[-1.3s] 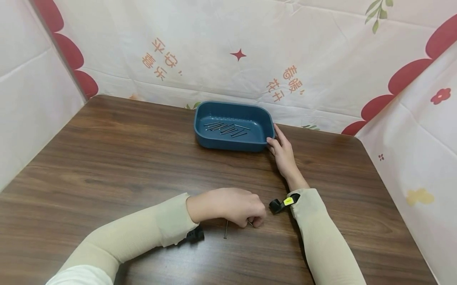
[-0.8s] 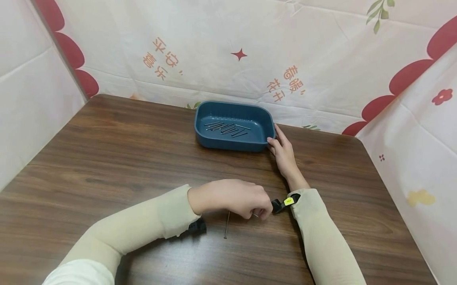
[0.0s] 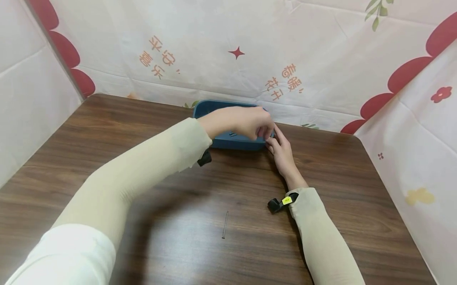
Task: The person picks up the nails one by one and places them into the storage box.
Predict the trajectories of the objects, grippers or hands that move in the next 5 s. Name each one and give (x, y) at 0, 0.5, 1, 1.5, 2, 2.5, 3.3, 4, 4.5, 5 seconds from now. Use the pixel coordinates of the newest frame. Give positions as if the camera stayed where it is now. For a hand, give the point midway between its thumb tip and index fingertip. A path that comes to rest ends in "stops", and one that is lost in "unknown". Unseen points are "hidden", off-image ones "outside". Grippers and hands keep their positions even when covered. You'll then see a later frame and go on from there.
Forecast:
long metal nail: (225, 225) (225, 225) (225, 225) (225, 225) (225, 225) (225, 225) (225, 225) (230, 227) (233, 226) (244, 176)
left hand: (268, 137) (265, 128) (262, 130) (262, 128) (261, 128) (252, 179) (233, 226) (232, 223) (235, 220) (251, 176)

